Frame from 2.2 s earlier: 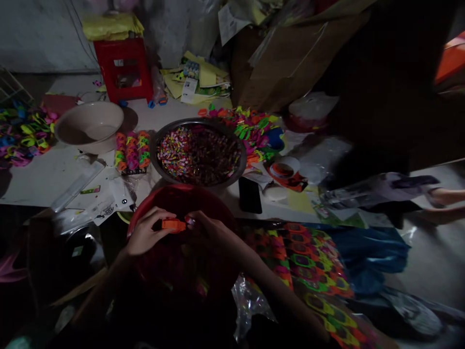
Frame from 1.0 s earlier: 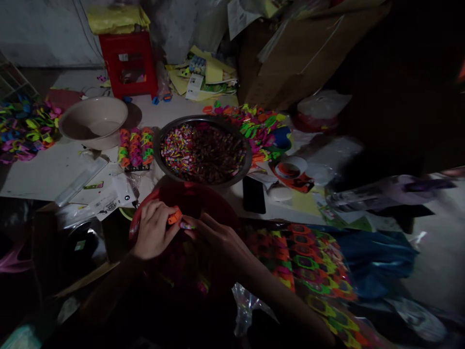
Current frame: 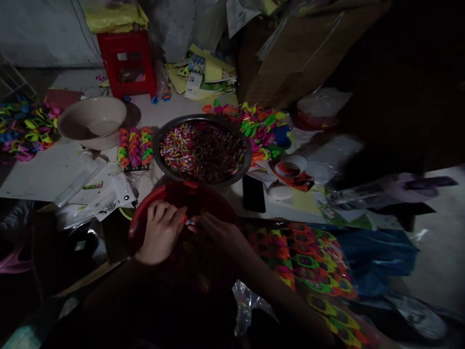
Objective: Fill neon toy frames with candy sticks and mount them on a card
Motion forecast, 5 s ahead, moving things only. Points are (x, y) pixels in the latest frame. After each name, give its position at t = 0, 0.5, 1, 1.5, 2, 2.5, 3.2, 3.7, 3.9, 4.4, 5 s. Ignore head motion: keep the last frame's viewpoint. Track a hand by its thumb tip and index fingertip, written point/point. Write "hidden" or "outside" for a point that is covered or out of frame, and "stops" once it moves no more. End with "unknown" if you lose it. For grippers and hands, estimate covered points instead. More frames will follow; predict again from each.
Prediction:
orange toy watch frame: (182, 217) (190, 219) (188, 217) (189, 218) (190, 222) (243, 143) hidden hidden hidden hidden hidden
small bunch of candy sticks: (190, 222) (192, 226) (195, 224) (196, 223) (195, 224) (266, 159) (244, 193) (193, 223) (193, 218) (191, 225) (188, 229)
left hand: (182, 217)/(186, 208) (187, 221)/(192, 210) (186, 219)/(192, 207) (186, 218)/(192, 206) (187, 220)/(188, 213) (168, 226)/(167, 212) (173, 229)/(172, 224) (182, 228)/(181, 211) (181, 227)/(181, 210) (180, 233)/(176, 213) (180, 234)/(179, 222)
right hand: (192, 228)/(190, 227) (196, 232)/(193, 234) (198, 230)/(192, 226) (201, 229)/(194, 224) (194, 226)/(191, 227) (265, 165)/(257, 162) (235, 191)/(228, 192) (193, 227)/(188, 219) (195, 224)/(189, 217) (190, 231)/(183, 221) (193, 234)/(182, 228)

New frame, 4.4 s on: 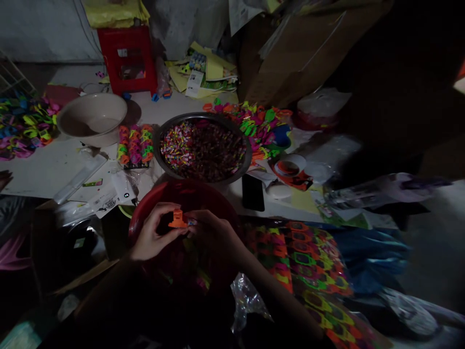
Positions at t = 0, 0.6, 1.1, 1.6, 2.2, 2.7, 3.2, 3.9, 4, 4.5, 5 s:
orange toy watch frame: (177, 220) (172, 226) (168, 227) (181, 233) (177, 231) (180, 233) (180, 248) (175, 246) (176, 247) (174, 239) (201, 233)
small bunch of candy sticks: (192, 222) (189, 226) (187, 233) (193, 229) (195, 233) (195, 234) (190, 243) (190, 244) (189, 245) hidden hidden
left hand: (180, 230)/(176, 210) (181, 231)/(180, 219) (176, 234)/(176, 223) (188, 240)/(192, 233) (184, 237)/(185, 227) (184, 237)/(189, 230) (183, 229)/(182, 248) (179, 220)/(177, 241) (180, 220)/(177, 246) (173, 206)/(182, 226) (167, 219)/(169, 222)
right hand: (191, 227)/(184, 217) (193, 230)/(183, 225) (190, 236)/(185, 229) (198, 234)/(194, 230) (201, 244)/(193, 236) (203, 244)/(193, 238) (194, 249)/(189, 245) (189, 251)/(179, 241) (190, 250)/(178, 244) (189, 247)/(186, 248) (213, 225)/(208, 232)

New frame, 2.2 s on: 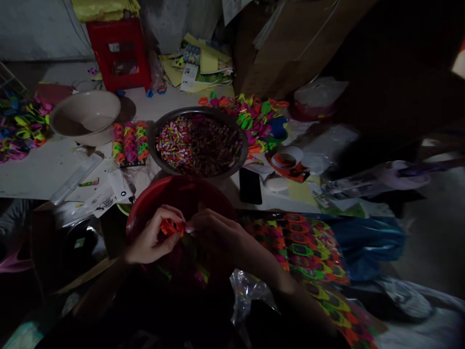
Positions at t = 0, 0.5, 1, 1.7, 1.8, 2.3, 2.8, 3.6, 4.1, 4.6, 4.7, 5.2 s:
orange toy watch frame: (171, 228) (175, 230) (176, 245) (171, 243) (172, 243) (171, 236) (197, 229) hidden hidden hidden hidden hidden
small bunch of candy sticks: (189, 229) (189, 230) (185, 239) (185, 240) (185, 241) hidden hidden hidden hidden hidden hidden hidden
left hand: (178, 234)/(180, 224) (179, 233)/(184, 227) (178, 226)/(179, 245) (175, 217)/(174, 237) (176, 217)/(174, 242) (169, 203)/(178, 222) (164, 216)/(166, 220) (174, 237)/(173, 233) stops
right hand: (196, 239)/(187, 232) (197, 240)/(188, 234) (189, 245)/(185, 241) (185, 247)/(174, 238) (185, 246)/(173, 240) (186, 243)/(183, 244) (210, 220)/(204, 227) (189, 158)/(185, 154) unknown

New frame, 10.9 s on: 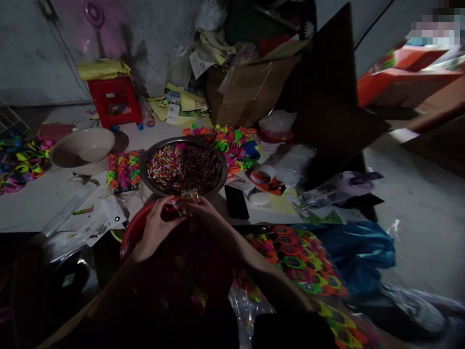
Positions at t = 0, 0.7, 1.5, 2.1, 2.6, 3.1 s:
handful of colourful candy sticks: (188, 198) (211, 196) (204, 213) (194, 220) (191, 222) (191, 217)
left hand: (182, 215)/(172, 198) (204, 197)/(206, 182) (203, 223)/(198, 203) (191, 227)/(186, 220) (183, 230)/(189, 223) (173, 212)/(176, 209)
right hand: (180, 204)/(179, 202) (212, 215)/(208, 197) (204, 212)/(194, 217) (187, 215)/(186, 222) (187, 220)/(187, 228) (188, 221)/(190, 230)

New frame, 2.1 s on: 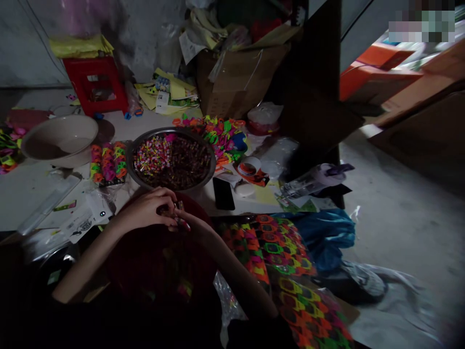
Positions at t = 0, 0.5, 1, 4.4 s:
left hand: (176, 222)/(172, 215) (168, 225)/(174, 217) (157, 207)/(161, 204) unknown
right hand: (173, 210)/(171, 217) (173, 215)/(172, 222) (173, 215)/(176, 224) (161, 254)/(159, 255)

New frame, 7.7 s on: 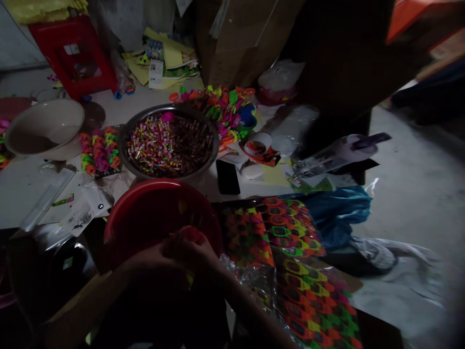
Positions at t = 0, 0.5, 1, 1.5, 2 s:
neon yellow toy watch frame: (182, 207) (174, 209) (165, 212) (163, 223) (164, 227)
handful of colourful candy sticks: (189, 236) (200, 237) (201, 228) (181, 223) hidden
left hand: (181, 264)/(186, 248) (184, 203)/(184, 201) (174, 215)/(171, 209) (167, 225)/(170, 216) (165, 229)/(172, 217)
right hand: (181, 242)/(178, 236) (196, 243)/(190, 234) (185, 240)/(186, 227) (189, 228)/(171, 218) (182, 231)/(167, 224)

